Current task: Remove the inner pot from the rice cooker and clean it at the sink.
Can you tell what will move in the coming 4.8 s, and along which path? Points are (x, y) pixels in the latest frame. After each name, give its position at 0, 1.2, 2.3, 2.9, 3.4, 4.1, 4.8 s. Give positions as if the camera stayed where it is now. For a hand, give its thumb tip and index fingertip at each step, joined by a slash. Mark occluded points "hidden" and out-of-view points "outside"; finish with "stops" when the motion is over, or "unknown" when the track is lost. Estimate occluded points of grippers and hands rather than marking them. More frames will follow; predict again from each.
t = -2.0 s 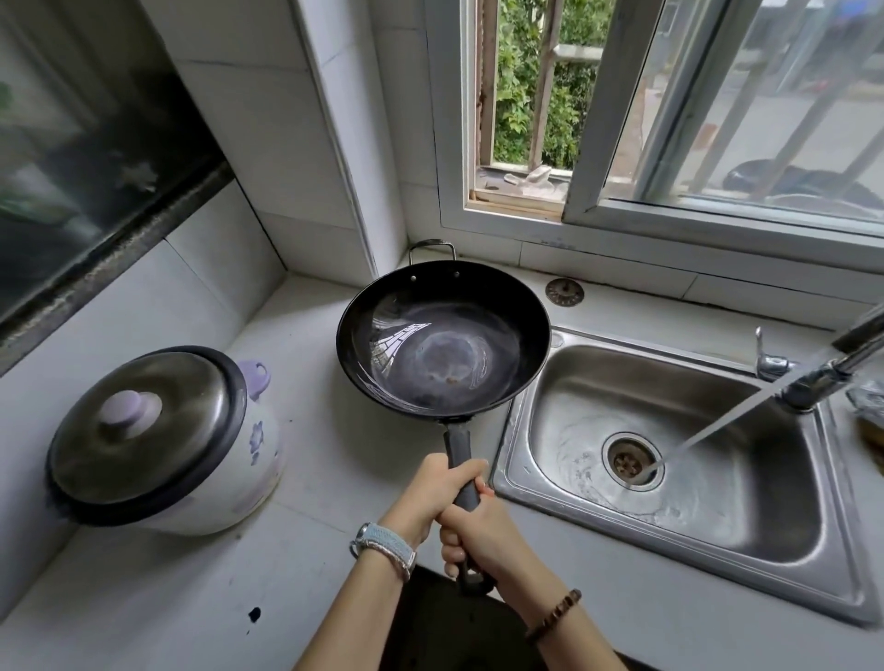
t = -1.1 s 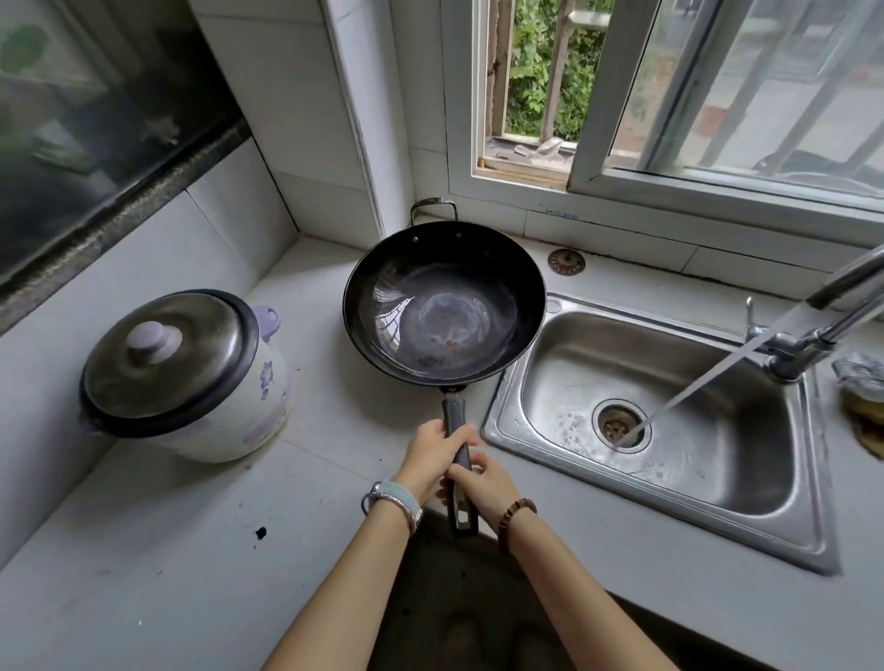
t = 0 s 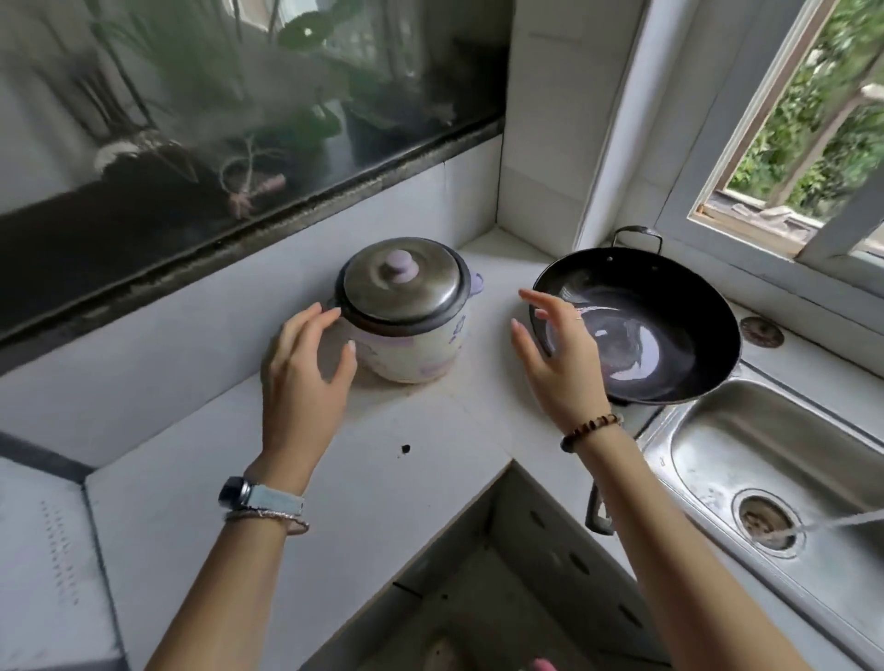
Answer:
metal lid with purple knob: (402, 278) (394, 275) (288, 439) (317, 504) (338, 482) stops
rice cooker inner pot: (402, 307) (402, 307) (402, 307) (402, 307) (402, 307) (405, 287) (409, 257)
left hand: (347, 344)/(338, 311) (310, 316)/(302, 294) (181, 462)/(163, 440) (187, 494)/(175, 470) (246, 387)/(242, 369) (339, 288)/(331, 287) (341, 258)/(342, 262)
right hand: (513, 324)/(523, 297) (395, 258)/(394, 250) (286, 425)/(285, 405) (313, 499)/(307, 481) (314, 407)/(316, 384) (468, 273)/(477, 273) (477, 250)/(489, 257)

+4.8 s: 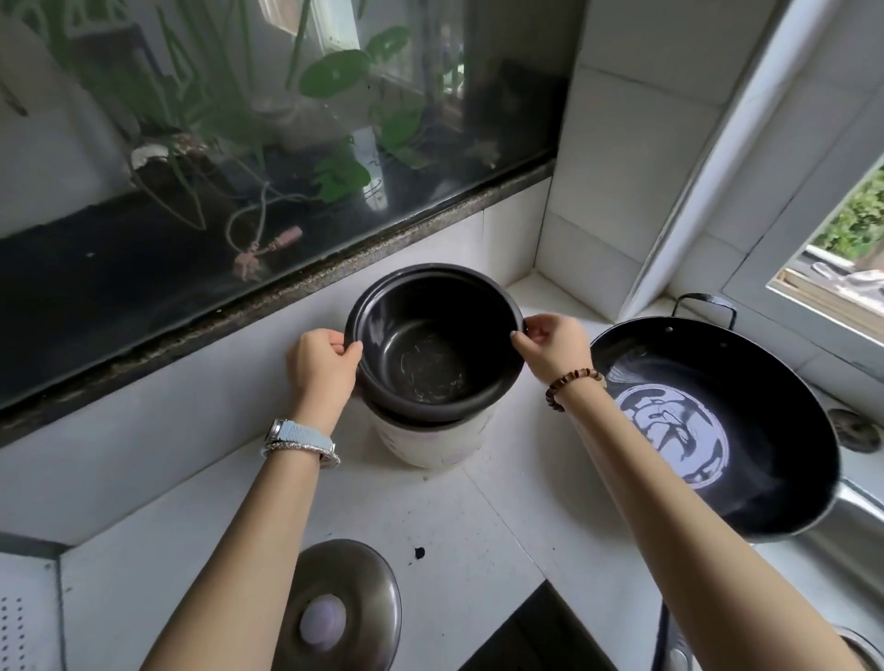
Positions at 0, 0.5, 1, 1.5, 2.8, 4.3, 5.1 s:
rice cooker inner pot: (435, 343) (613, 382) outside outside outside outside outside
left hand: (355, 341)/(355, 350) (509, 339)/(494, 335) (817, 505)/(780, 482) outside outside outside outside
right hand: (518, 337)/(533, 353) (741, 406)/(741, 396) outside outside outside outside outside

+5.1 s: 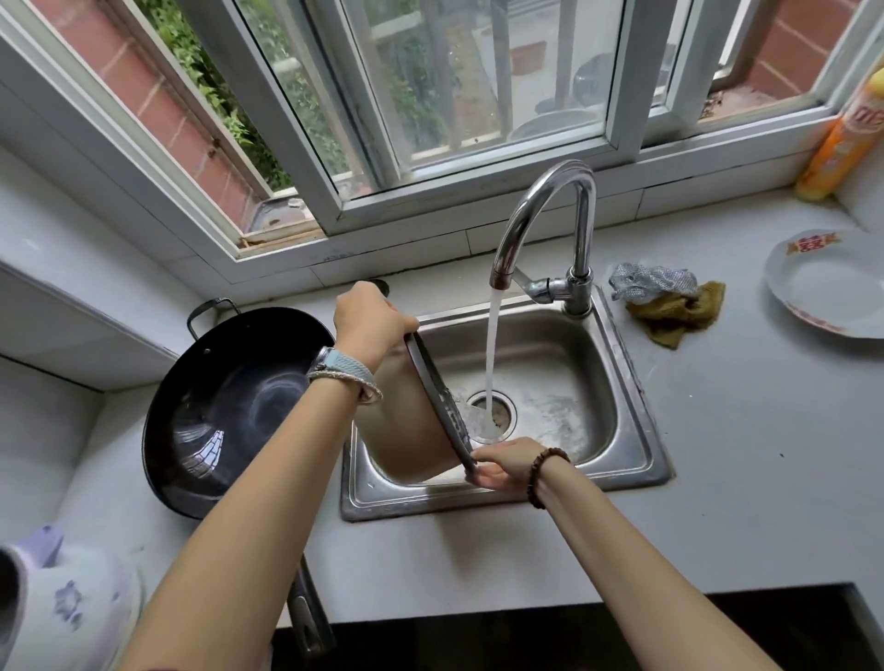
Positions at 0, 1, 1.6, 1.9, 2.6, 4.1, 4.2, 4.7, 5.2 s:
rice cooker inner pot: (418, 412) (435, 422) (512, 433) (554, 431) (551, 370) (446, 386) (447, 396) (407, 407) (381, 397)
left hand: (409, 320)/(398, 324) (391, 367)/(369, 368) (438, 392)/(428, 392) (477, 404)/(472, 409) (480, 373)/(475, 368) (394, 355)/(382, 354) (397, 357)/(386, 356) (393, 339)/(380, 339) (388, 313)/(377, 309)
right hand: (469, 458)/(475, 455) (511, 446)/(513, 445) (591, 417)/(598, 426) (635, 405)/(646, 409) (614, 373)/(633, 357) (508, 399)/(517, 403) (510, 412)/(515, 416) (466, 457)/(470, 446) (428, 455)/(433, 457)

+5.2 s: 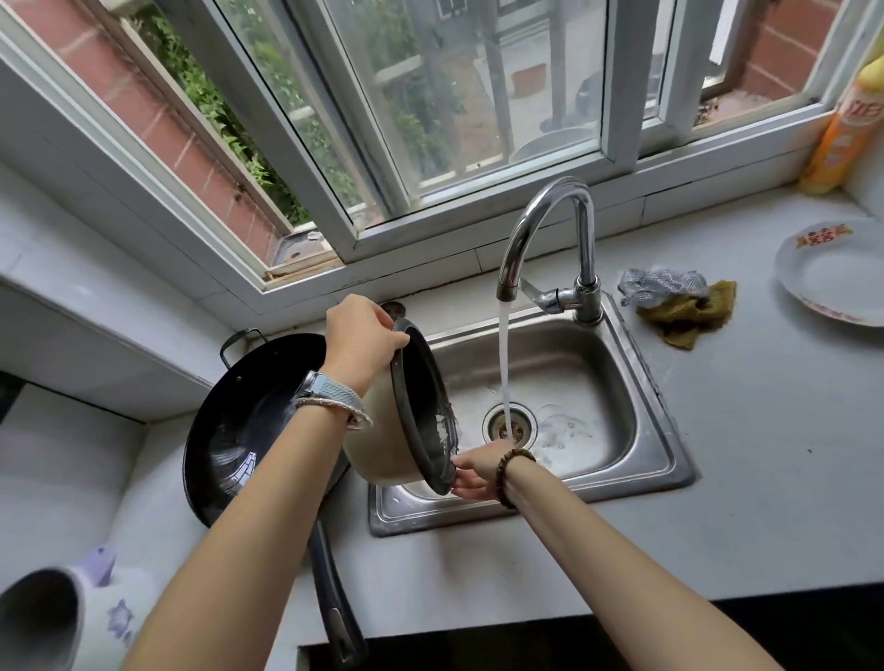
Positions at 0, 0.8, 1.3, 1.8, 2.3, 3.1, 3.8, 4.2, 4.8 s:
rice cooker inner pot: (401, 411) (383, 402) (405, 403) (444, 418) (499, 408) (507, 399) (515, 406) (482, 430) (460, 445)
left hand: (403, 331)/(392, 328) (385, 316)/(374, 314) (336, 387)/(323, 380) (376, 451)/(360, 439) (436, 438)/(419, 435) (438, 422)/(421, 420) (443, 431)/(429, 425) (402, 457)/(397, 455) (377, 467)/(374, 449)
right hand: (449, 467)/(454, 468) (432, 459)/(435, 464) (478, 421)/(493, 417) (518, 450)/(530, 441) (569, 440)/(585, 440) (572, 439)/(594, 445) (589, 446)/(591, 448) (561, 468)/(561, 468) (540, 470)/(539, 460)

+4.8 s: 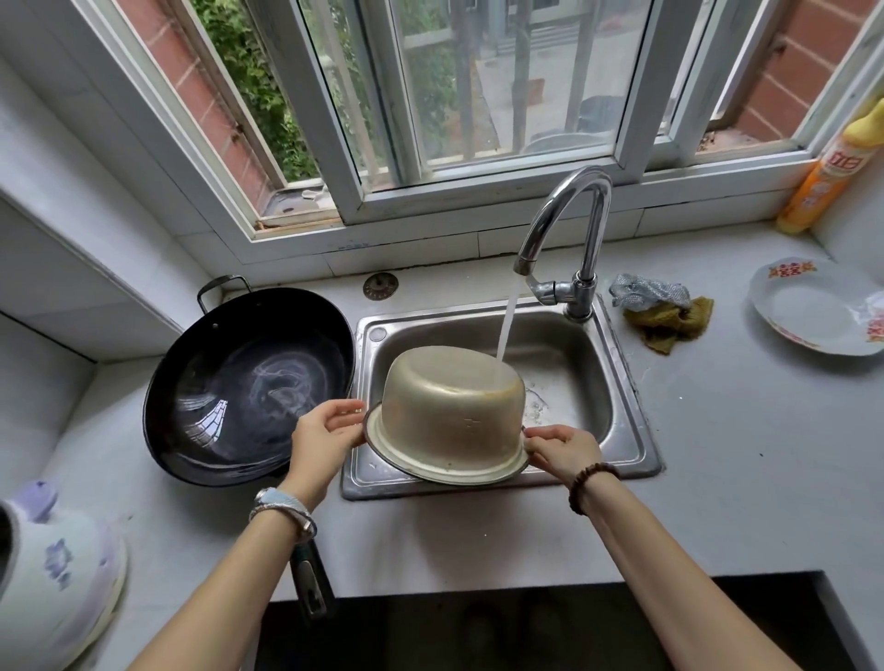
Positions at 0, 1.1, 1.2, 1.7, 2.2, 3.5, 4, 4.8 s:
rice cooker inner pot: (450, 415) (539, 386) (541, 384) (519, 365) (473, 363) (503, 399) (446, 407) (418, 370)
left hand: (364, 427)/(362, 409) (475, 353)/(456, 346) (475, 352)/(458, 343) (441, 364)/(438, 363) (401, 396)/(401, 398) (428, 392)/(424, 386) (364, 398)/(362, 382) (328, 355)/(325, 355)
right hand: (525, 447)/(524, 438) (581, 451)/(579, 442) (582, 447)/(580, 440) (581, 415)/(577, 420) (545, 384)/(542, 396) (564, 456)/(561, 450) (509, 456)/(518, 440) (488, 423)/(484, 409)

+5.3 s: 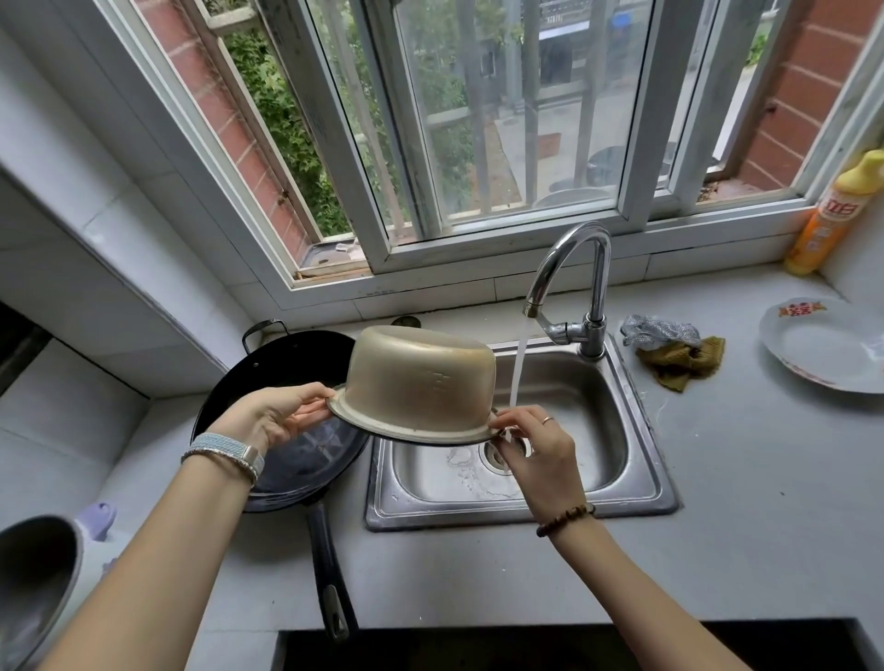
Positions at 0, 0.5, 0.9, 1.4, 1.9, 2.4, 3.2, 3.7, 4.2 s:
rice cooker inner pot: (418, 387) (424, 395) (447, 404) (479, 436) (529, 421) (490, 420) (506, 423) (503, 434) (499, 441)
left hand: (332, 399)/(335, 399) (333, 391)/(345, 394) (385, 387)/(386, 363) (423, 404)/(419, 395) (464, 436)/(461, 427) (437, 389)/(426, 377) (441, 433)/(432, 416) (444, 427)/(435, 417) (447, 449)/(442, 436)
right hand: (496, 438)/(493, 430) (498, 404)/(502, 398) (513, 416)/(519, 412) (547, 446)/(550, 443) (586, 393)/(589, 373) (556, 436)/(555, 425) (580, 423)/(576, 397) (569, 426)/(568, 410) (567, 415)/(559, 415)

